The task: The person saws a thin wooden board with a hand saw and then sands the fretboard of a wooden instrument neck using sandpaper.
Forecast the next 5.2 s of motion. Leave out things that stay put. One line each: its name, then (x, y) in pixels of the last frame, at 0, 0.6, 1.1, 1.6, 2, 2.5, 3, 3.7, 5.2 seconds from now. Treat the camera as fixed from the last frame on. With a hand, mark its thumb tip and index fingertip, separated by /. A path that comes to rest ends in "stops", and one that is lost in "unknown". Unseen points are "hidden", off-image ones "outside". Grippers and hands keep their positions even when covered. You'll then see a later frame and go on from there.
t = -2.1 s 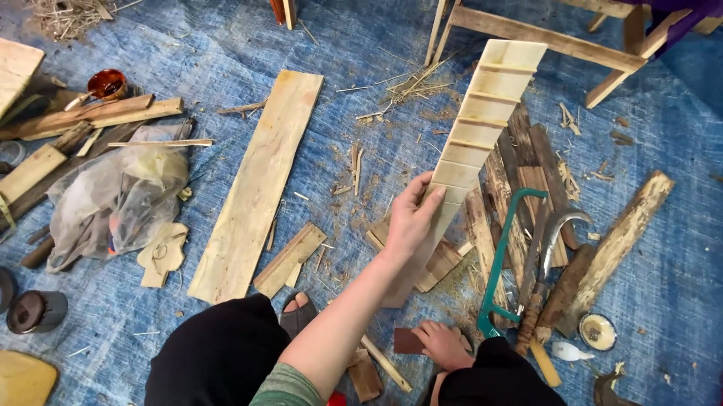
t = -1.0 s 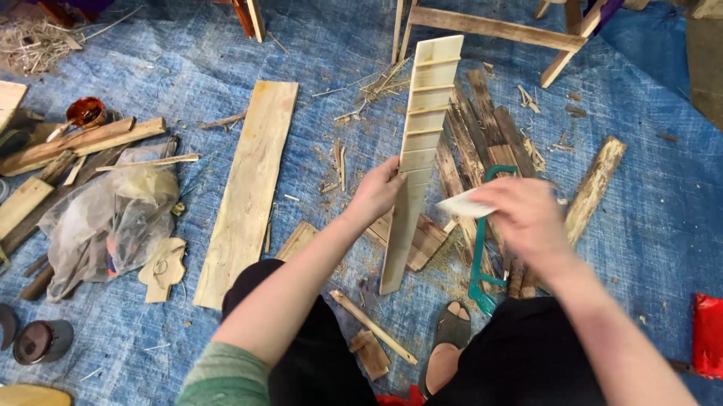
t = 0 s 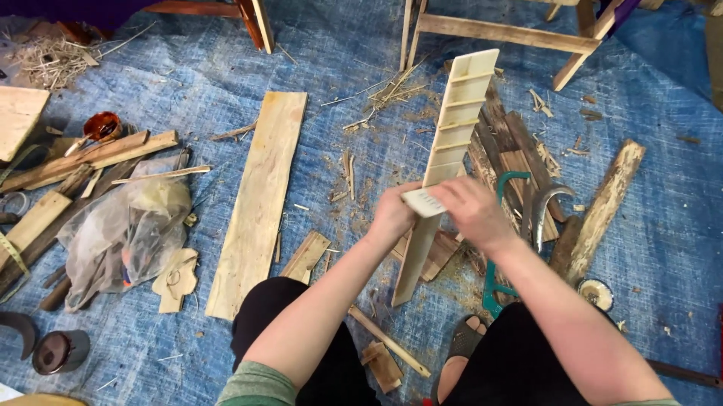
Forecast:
piece of brown sandpaper: (425, 202) (435, 207) (435, 214) (460, 192) (454, 199) (441, 204) (438, 203) (433, 202) (430, 203)
right hand: (444, 195)/(433, 189) (451, 196)/(442, 192) (443, 206)/(440, 197) (467, 189)/(468, 184) (461, 189)/(463, 184) (455, 196)/(451, 189) (447, 194)/(445, 189) (444, 187)/(443, 184) (443, 192)/(441, 189)

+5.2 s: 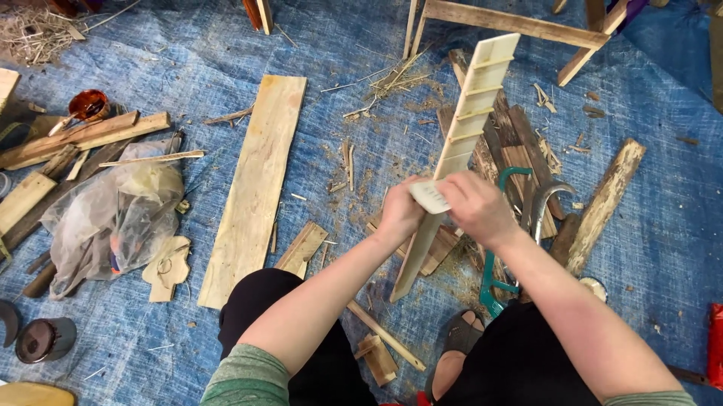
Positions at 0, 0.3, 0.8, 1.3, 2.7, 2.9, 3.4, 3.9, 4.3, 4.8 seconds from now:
piece of brown sandpaper: (432, 196) (449, 189) (491, 166) (445, 190) (453, 170) (473, 169) (454, 183) stops
right hand: (445, 186)/(443, 183) (458, 183)/(457, 178) (491, 169)/(494, 163) (458, 191)/(457, 179) (472, 169)/(469, 162) (484, 168)/(482, 162) (468, 184)/(471, 178) (461, 187)/(465, 180) (470, 183)/(471, 176) (465, 187)/(467, 179)

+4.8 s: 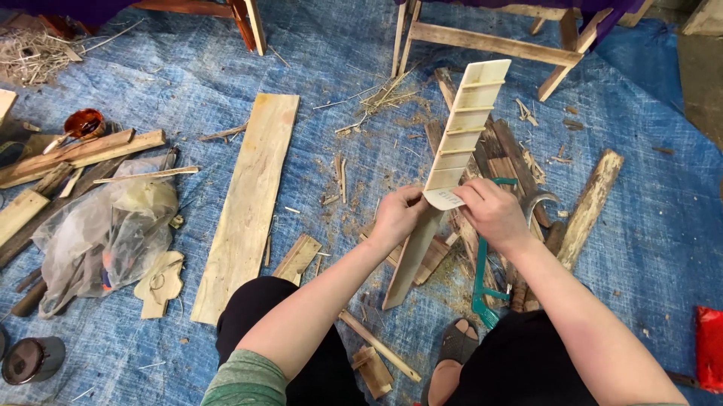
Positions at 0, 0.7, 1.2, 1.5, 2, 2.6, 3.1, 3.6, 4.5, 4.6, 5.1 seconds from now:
piece of brown sandpaper: (444, 200) (438, 201) (446, 200) (468, 191) (439, 200) (452, 197) (442, 200) (447, 199) (478, 178) (484, 179) (503, 177)
left hand: (431, 203)/(433, 194) (430, 203)/(433, 193) (430, 204)/(433, 193) (428, 203)/(428, 192) (430, 204)/(432, 193) (433, 203)/(435, 193) (430, 204)/(433, 195) (429, 203)/(432, 194) (422, 198)/(423, 188) (422, 197)/(423, 190) (422, 186)/(424, 190)
right hand: (455, 199)/(457, 191) (450, 198)/(453, 192) (461, 199)/(461, 193) (478, 191)/(480, 185) (453, 198)/(455, 191) (464, 196)/(464, 189) (454, 199)/(455, 193) (461, 198)/(462, 194) (490, 188)/(490, 180) (490, 183)/(491, 179) (497, 176)/(500, 186)

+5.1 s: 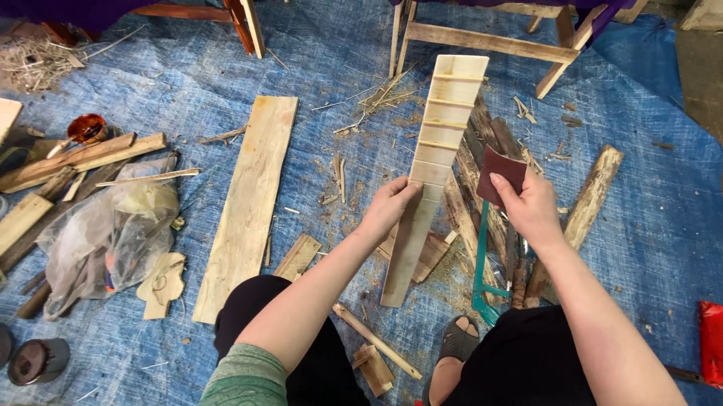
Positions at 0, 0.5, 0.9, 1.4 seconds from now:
wooden fretboard with frets: (428, 183) (431, 189) (410, 190) (393, 192)
piece of brown sandpaper: (500, 177) (472, 203) (443, 285) (431, 324)
left hand: (420, 188)/(423, 192) (423, 193)/(425, 195) (402, 196)/(405, 193) (386, 197)/(391, 193)
right hand: (494, 176)/(498, 186) (469, 210)/(471, 201) (447, 291)/(441, 263) (448, 321)/(435, 290)

